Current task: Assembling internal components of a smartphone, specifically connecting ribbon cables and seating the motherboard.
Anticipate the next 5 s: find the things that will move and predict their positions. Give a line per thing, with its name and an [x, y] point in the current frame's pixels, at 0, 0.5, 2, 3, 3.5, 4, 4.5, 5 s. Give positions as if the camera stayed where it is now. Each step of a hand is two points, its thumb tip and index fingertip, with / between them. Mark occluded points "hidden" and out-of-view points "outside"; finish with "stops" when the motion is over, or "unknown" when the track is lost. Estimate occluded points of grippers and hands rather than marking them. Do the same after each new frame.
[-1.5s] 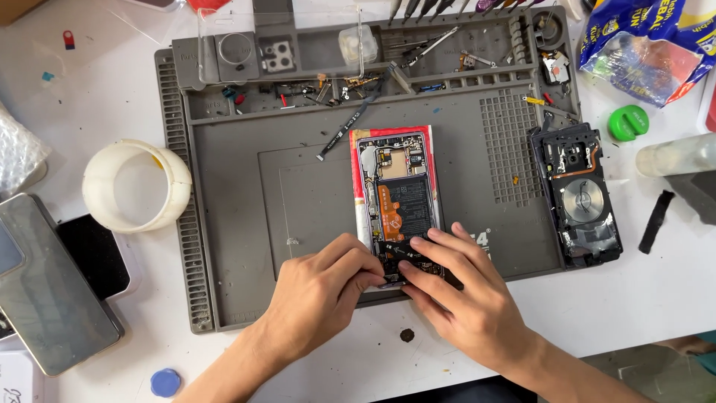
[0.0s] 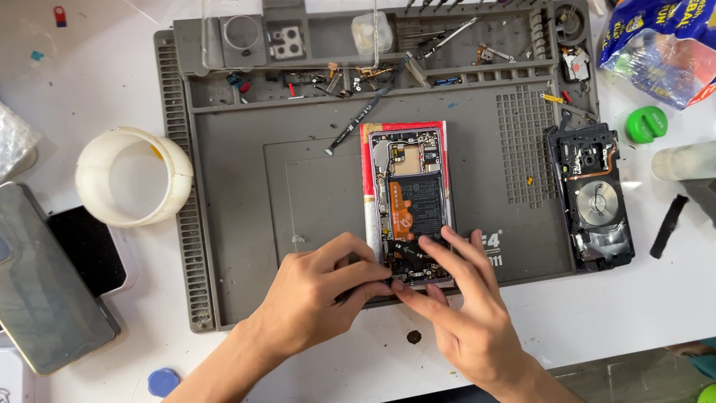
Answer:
left hand: [383, 275]/[385, 273] [385, 277]/[389, 272] [382, 277]/[376, 298] [388, 281]/[383, 296] [284, 272]/[333, 251] [174, 234]/[169, 254] [313, 268]/[289, 283] [336, 189]/[322, 188]
right hand: [434, 287]/[397, 287] [449, 289]/[417, 293] [423, 284]/[412, 271] [419, 290]/[414, 272] [424, 286]/[414, 272] [428, 291]/[421, 275] [449, 290]/[432, 285] [460, 230]/[462, 206]

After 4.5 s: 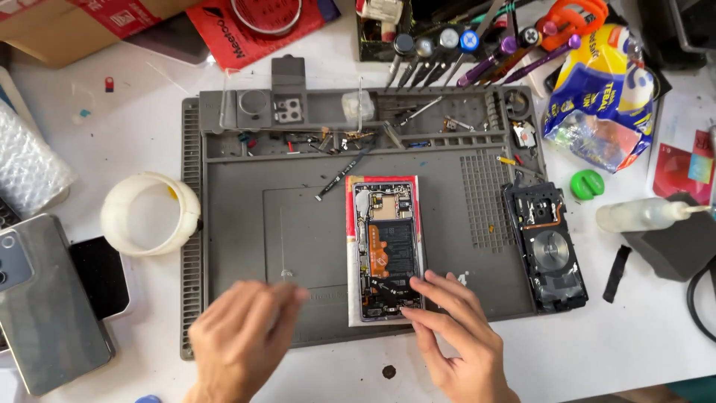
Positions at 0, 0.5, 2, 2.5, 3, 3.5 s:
left hand: [299, 294]/[277, 306] [323, 226]/[311, 225] [414, 325]/[404, 314] [397, 309]/[412, 306] [401, 311]/[414, 306] [403, 309]/[412, 304]
right hand: [419, 318]/[404, 313] [427, 264]/[428, 243] [419, 247]/[421, 249] stops

